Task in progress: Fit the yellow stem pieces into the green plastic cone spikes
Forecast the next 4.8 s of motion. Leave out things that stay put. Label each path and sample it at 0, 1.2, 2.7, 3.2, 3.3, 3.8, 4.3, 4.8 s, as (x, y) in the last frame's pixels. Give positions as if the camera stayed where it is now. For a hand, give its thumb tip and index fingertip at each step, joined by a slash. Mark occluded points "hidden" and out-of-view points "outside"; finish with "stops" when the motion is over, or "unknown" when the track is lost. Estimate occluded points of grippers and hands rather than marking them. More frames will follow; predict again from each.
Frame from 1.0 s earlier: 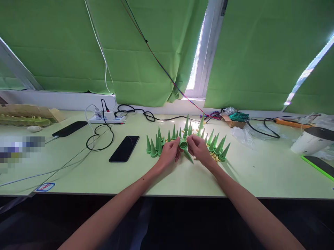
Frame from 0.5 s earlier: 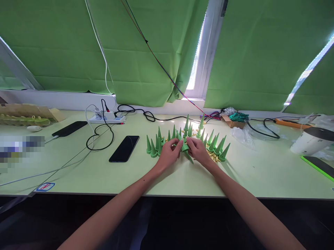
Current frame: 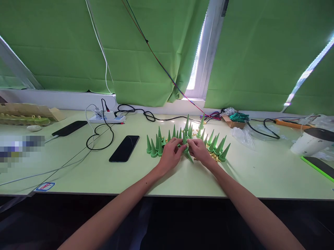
left hand: (186, 145)/(185, 146) (185, 141)/(180, 152) (182, 139)/(184, 151) (185, 142)/(182, 152) (186, 142)/(183, 152) (187, 146)/(187, 148) (183, 140)/(184, 150) (184, 140)/(185, 151)
right hand: (186, 139)/(193, 149) (187, 137)/(192, 148) (188, 138)/(192, 147) (187, 137)/(193, 147) (188, 137)/(193, 147) (188, 137)/(194, 148) (193, 133)/(195, 144) (189, 137)/(192, 147)

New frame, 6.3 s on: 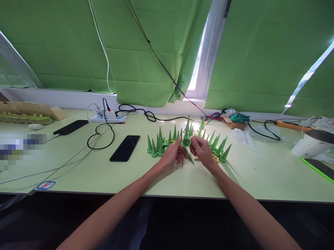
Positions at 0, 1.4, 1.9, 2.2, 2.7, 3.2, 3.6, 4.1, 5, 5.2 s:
left hand: (182, 138)/(186, 157) (187, 147)/(187, 146) (181, 139)/(182, 152) (185, 141)/(182, 154) (189, 147)/(184, 149) (188, 147)/(184, 145) (183, 139)/(184, 151) (185, 140)/(185, 151) (187, 147)/(186, 150) (186, 147)/(187, 147)

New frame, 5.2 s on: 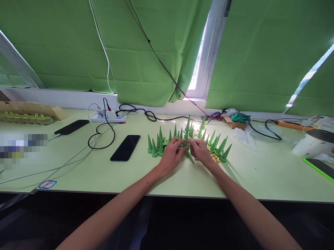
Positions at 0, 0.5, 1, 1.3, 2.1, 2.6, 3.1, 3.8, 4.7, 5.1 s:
left hand: (186, 147)/(187, 146) (184, 140)/(183, 153) (187, 143)/(182, 152) (188, 146)/(183, 150) (188, 147)/(185, 145) (185, 139)/(186, 149) (187, 143)/(184, 151) (187, 148)/(188, 147) (185, 141)/(184, 153) (189, 145)/(185, 149)

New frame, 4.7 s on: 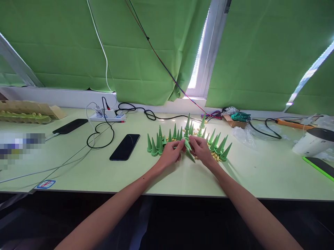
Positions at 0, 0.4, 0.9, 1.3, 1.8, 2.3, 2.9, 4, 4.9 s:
green plastic cone spike: (187, 144) (185, 141) (187, 141) (188, 139) (187, 144) (187, 145) (184, 143) (182, 147) (180, 149)
left hand: (185, 140)/(184, 152) (188, 144)/(185, 148) (186, 146)/(188, 141) (185, 140)/(184, 147) (186, 140)/(187, 150) (188, 145)/(186, 149) (186, 144)/(185, 147) (185, 140)/(187, 146) (185, 141)/(186, 151)
right hand: (189, 136)/(193, 148) (189, 136)/(195, 150) (189, 136)/(195, 149) (192, 133)/(195, 146) (190, 137)/(190, 148) (188, 139)/(191, 150) (186, 139)/(193, 149) (181, 152)/(191, 156) (181, 152)/(190, 158)

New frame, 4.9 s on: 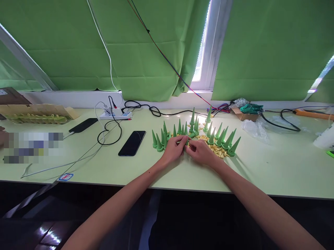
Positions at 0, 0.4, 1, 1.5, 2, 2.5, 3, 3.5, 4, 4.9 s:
green plastic cone spike: (185, 144) (185, 144) (185, 144) (185, 144) (187, 143) (186, 145) (186, 144) (185, 135) (187, 140) (187, 140)
left hand: (190, 136)/(191, 145) (189, 136)/(190, 146) (190, 136)/(188, 148) (190, 136)/(188, 147) (189, 135)/(187, 148) (189, 136)/(184, 148) (187, 135)/(187, 143) (187, 137)/(185, 137) (191, 143)/(187, 144) (191, 145)/(190, 147)
right hand: (187, 147)/(195, 152) (187, 148)/(195, 153) (186, 148)/(195, 153) (186, 148)/(195, 152) (186, 148)/(194, 153) (186, 149)/(193, 153) (186, 149)/(195, 152) (199, 133)/(198, 135) (201, 141)/(198, 141) (196, 137)/(194, 139)

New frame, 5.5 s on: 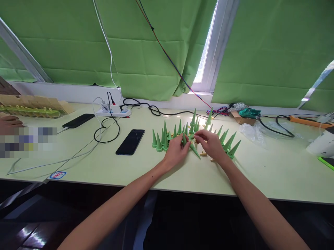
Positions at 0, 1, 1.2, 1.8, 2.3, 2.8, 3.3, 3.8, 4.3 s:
right hand: (195, 136)/(195, 137) (194, 136)/(195, 140) (192, 138)/(194, 141) (192, 139)/(192, 142) (192, 138)/(198, 147) (191, 141)/(192, 145) (191, 141)/(191, 144) (191, 140)/(192, 144) (192, 140)/(194, 146)

